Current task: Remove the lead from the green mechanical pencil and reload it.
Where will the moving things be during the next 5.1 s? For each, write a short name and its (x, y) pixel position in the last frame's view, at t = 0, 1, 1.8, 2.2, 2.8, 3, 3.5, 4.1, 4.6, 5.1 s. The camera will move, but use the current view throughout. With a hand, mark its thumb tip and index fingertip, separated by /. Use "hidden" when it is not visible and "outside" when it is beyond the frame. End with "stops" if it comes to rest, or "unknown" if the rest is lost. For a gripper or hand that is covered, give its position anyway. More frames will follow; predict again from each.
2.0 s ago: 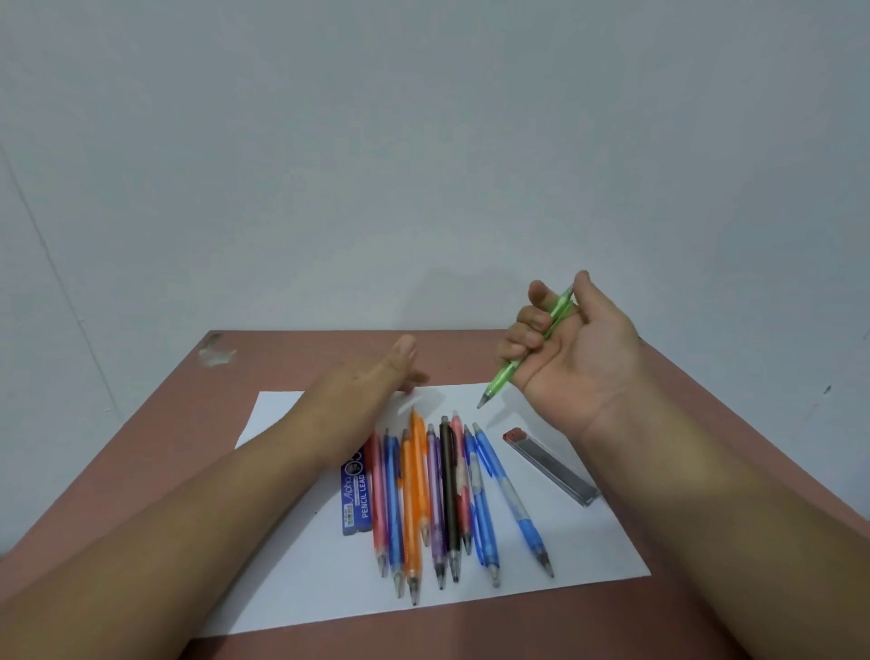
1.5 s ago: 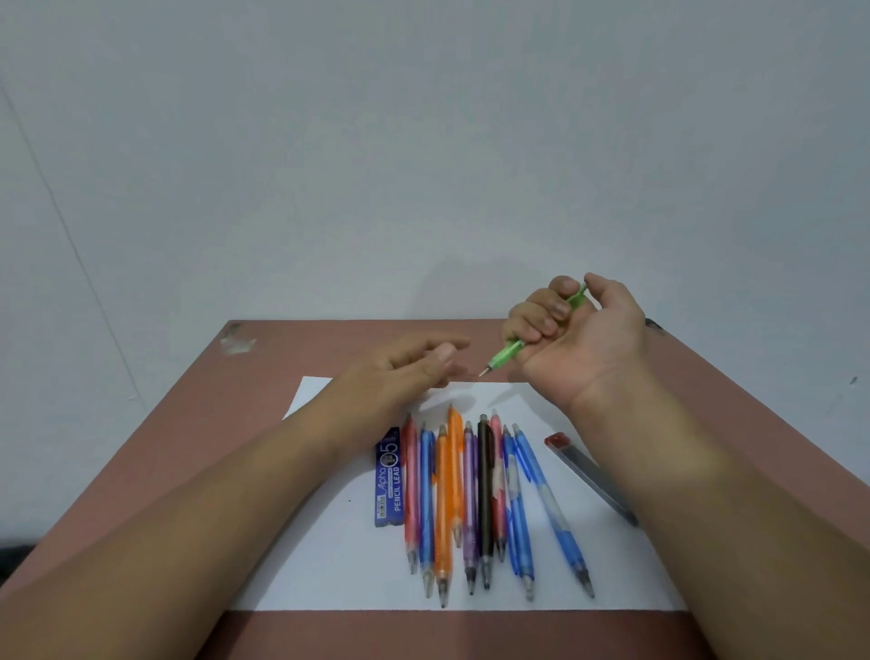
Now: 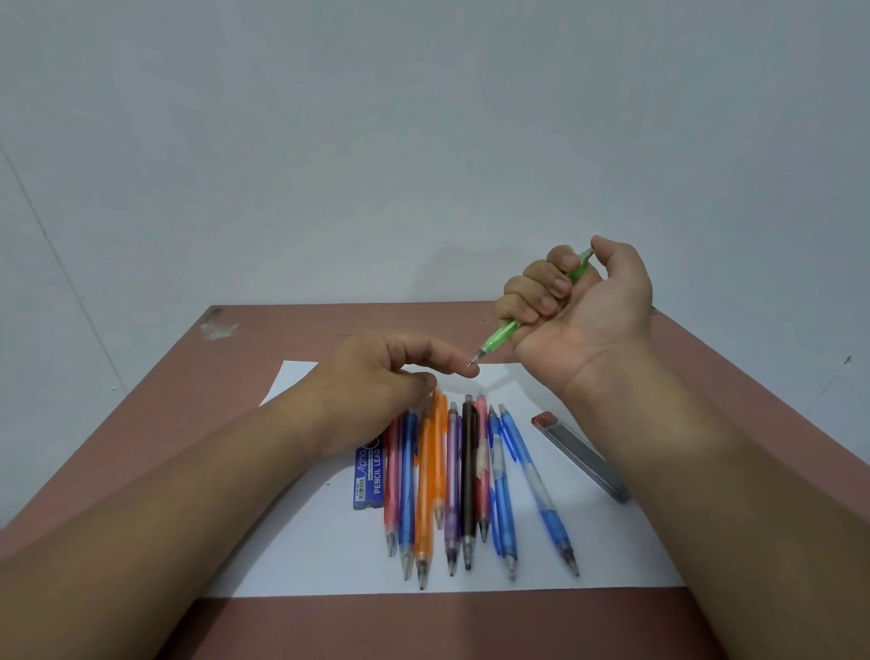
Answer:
left hand: (436, 371)/(473, 366) (436, 373)/(474, 364) (442, 367)/(475, 362) (453, 364)/(478, 361) (454, 363)/(476, 362) (454, 364)/(476, 361) (454, 366)/(476, 362) (454, 367)/(477, 361) (457, 367)/(477, 362) (463, 364)/(470, 365)

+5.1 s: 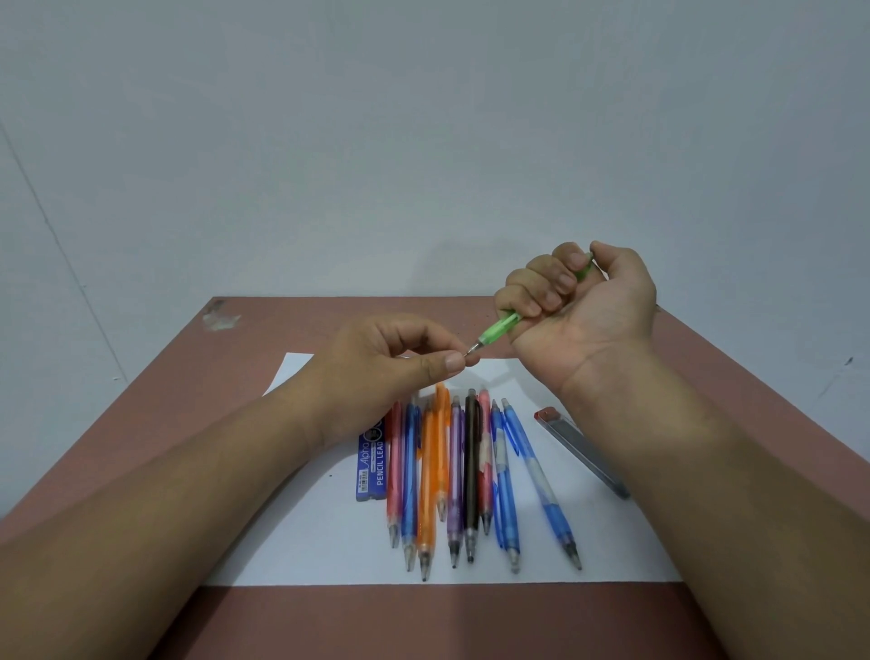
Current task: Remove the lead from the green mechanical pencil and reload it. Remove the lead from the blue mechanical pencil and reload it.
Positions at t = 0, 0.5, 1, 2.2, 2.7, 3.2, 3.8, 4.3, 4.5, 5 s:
green mechanical pencil: (531, 303) (527, 304) (493, 277) (777, 418) (783, 429) (780, 442) stops
blue mechanical pencil: (541, 483) (541, 483) (541, 483) (541, 483) (541, 483) (541, 483) (518, 469) (536, 388) (512, 352) (424, 310)
left hand: (468, 357)/(475, 359) (463, 357)/(473, 361) (454, 347)/(458, 357) (711, 477)/(657, 423) (587, 444)/(550, 377) (461, 427)/(451, 394) (451, 411)/(442, 399) (427, 363)/(430, 356) (429, 292)/(441, 331) (393, 314)/(390, 306)
right hand: (578, 248)/(579, 271) (577, 251)/(575, 276) (495, 249)/(467, 250) (753, 418)/(755, 430) (721, 410)/(724, 418) (554, 439)/(518, 430) (545, 464)/(510, 451) (556, 378)/(535, 377) (520, 356)/(521, 342) (453, 317)/(454, 311)

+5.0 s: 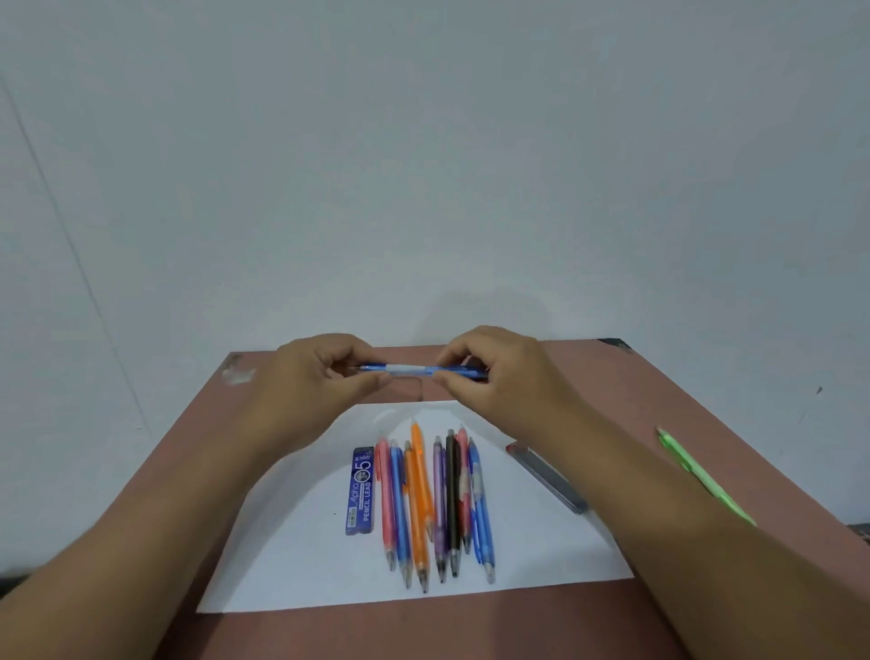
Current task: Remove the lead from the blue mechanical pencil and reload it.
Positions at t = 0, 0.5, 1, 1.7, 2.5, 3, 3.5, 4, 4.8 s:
blue mechanical pencil: (415, 370) (407, 372) (403, 376) (405, 383) (410, 384) (411, 386) (405, 386) (406, 388) (415, 385)
small clear pencil cap: hidden (471, 353) hidden hidden (492, 417) stops
small white pencil eraser: hidden hidden (463, 359) (464, 372) (470, 375) (475, 379) (507, 416) (506, 425) (505, 427)
left hand: (389, 373)/(387, 366) (381, 385)/(380, 379) (375, 391)/(374, 383) (375, 393)/(374, 387) (376, 399)/(376, 389) (378, 397)/(379, 390) (375, 397)/(376, 386) (376, 398)/(377, 387) (384, 400)/(384, 378)
right hand: (441, 373)/(441, 368) (475, 361)/(473, 348) (492, 377)/(486, 372) (496, 415)/(485, 419) (475, 375)/(473, 377) (484, 377)/(480, 382) (516, 411)/(511, 412) (518, 417)/(515, 421) (478, 377)/(472, 371)

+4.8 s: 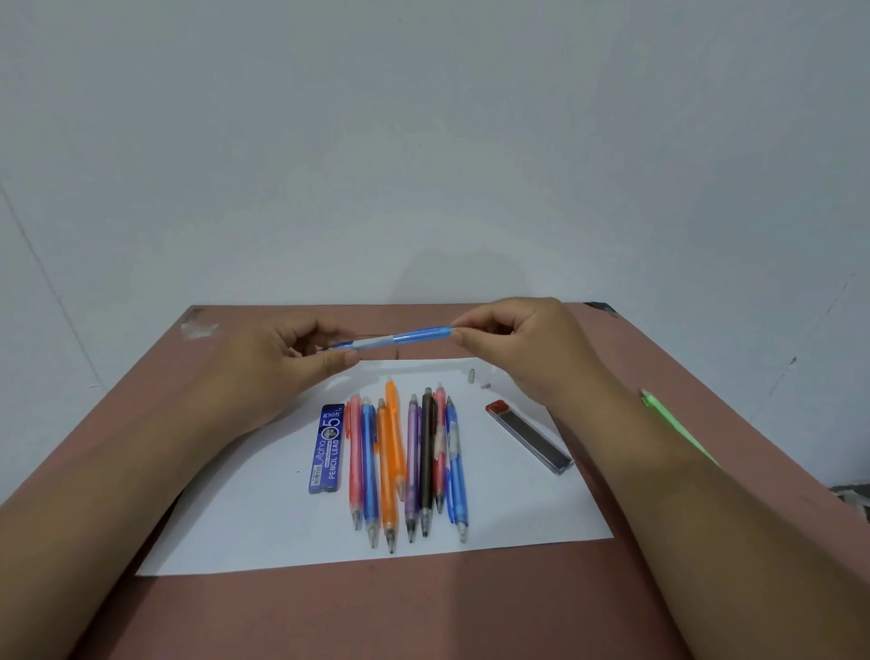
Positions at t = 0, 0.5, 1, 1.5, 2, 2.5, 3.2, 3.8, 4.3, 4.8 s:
blue mechanical pencil: (389, 339) (441, 345) (449, 357) stops
clear lead case with red lid: (529, 437) (529, 437) (529, 437) (529, 437) (529, 437) (528, 429) (437, 376) (429, 375) (442, 333) (441, 337)
left hand: (355, 354)/(355, 331) (355, 358)/(357, 356) (354, 359)/(354, 355) (352, 359)/(353, 354) (349, 355)/(352, 353) (351, 355)/(353, 350) (401, 361)/(422, 324) (376, 325)/(399, 344) (377, 334)/(389, 330) (388, 352)/(408, 345)
right hand: (458, 332)/(452, 325) (495, 329)/(495, 329) (505, 352)/(501, 352) (510, 350)/(498, 344) (494, 390)/(499, 371) (493, 423)/(493, 393) (419, 379)/(450, 363) (411, 377)/(431, 356) (440, 342)/(413, 303) (455, 354)/(406, 317)

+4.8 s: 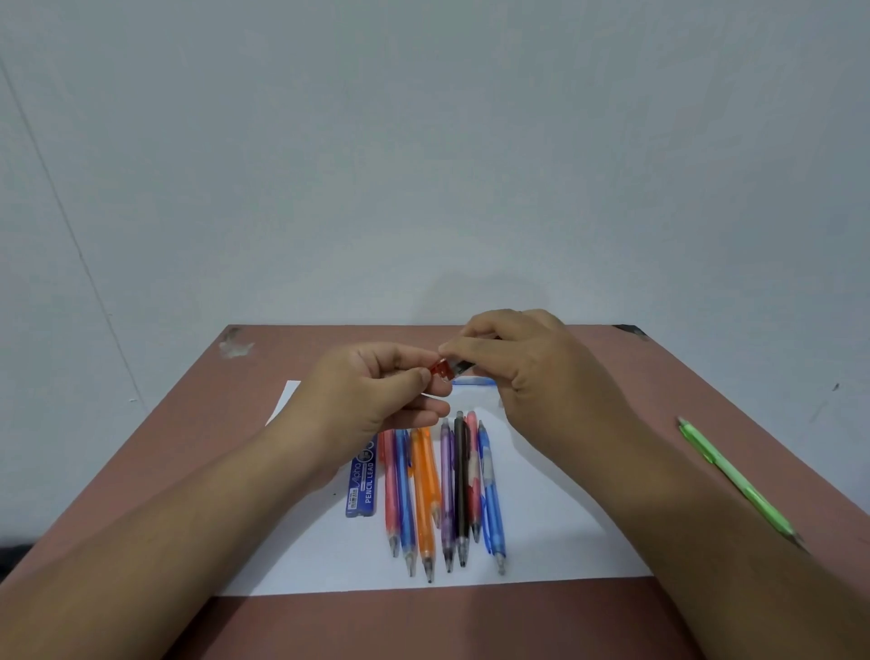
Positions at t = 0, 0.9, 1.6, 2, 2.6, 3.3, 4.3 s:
clear lead case with red lid: (473, 361) (481, 346) (476, 354) (476, 355) (476, 351) (487, 342) (508, 330)
thin pencil lead: hidden hidden hidden hidden hidden (426, 362) (406, 357)
left hand: (423, 376)/(442, 369) (383, 308)/(451, 382) (365, 295)/(446, 379) (366, 296)/(448, 380) (364, 296)/(438, 376) (430, 373)/(428, 386) (393, 355)/(395, 370)
right hand: (488, 378)/(440, 341) (489, 352)/(480, 254) (483, 362)/(442, 281) (479, 354)/(467, 270) (485, 353)/(488, 257) (493, 352)/(479, 262) (494, 337)/(481, 312)

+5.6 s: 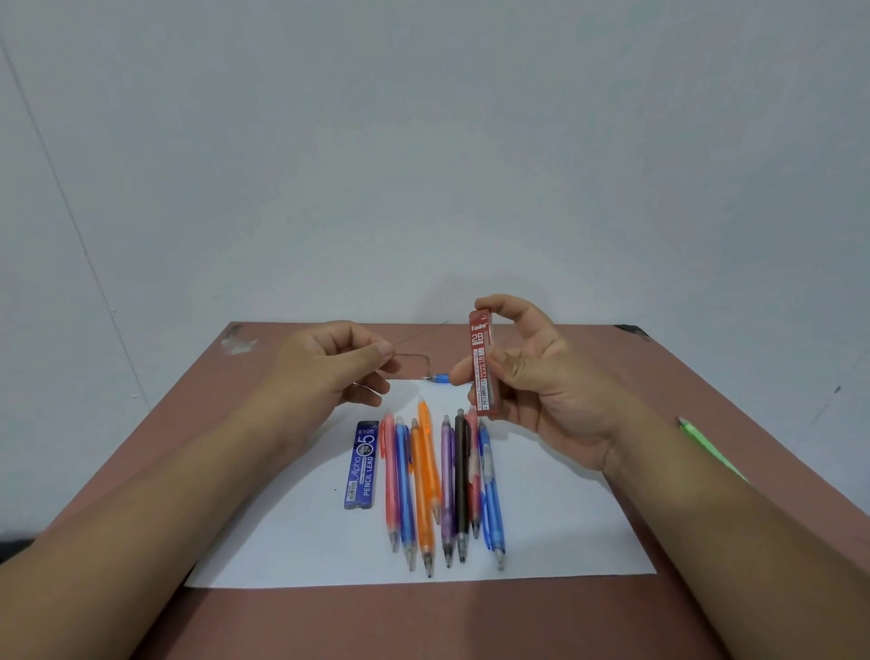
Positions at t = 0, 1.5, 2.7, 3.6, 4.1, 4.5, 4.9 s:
blue mechanical pencil: (446, 380) (446, 380) (446, 380) (475, 374) (410, 353) (400, 357) (403, 363)
clear lead case with red lid: (484, 363) (535, 453) stops
thin pencil lead: (400, 354) (407, 361) (481, 354) (521, 317) (504, 316) (488, 316) (467, 324)
left hand: (383, 347)/(388, 360) (408, 364)/(403, 377) (421, 358)/(409, 374) (458, 369)/(453, 368) (403, 361)/(395, 362) (406, 361)/(403, 359) (411, 371)/(422, 361)
right hand: (483, 353)/(470, 306) (497, 368)/(497, 352) (488, 357)/(477, 359) (525, 319)/(519, 318) (506, 321)/(504, 318) (482, 328)/(480, 317) (466, 336)/(461, 328)

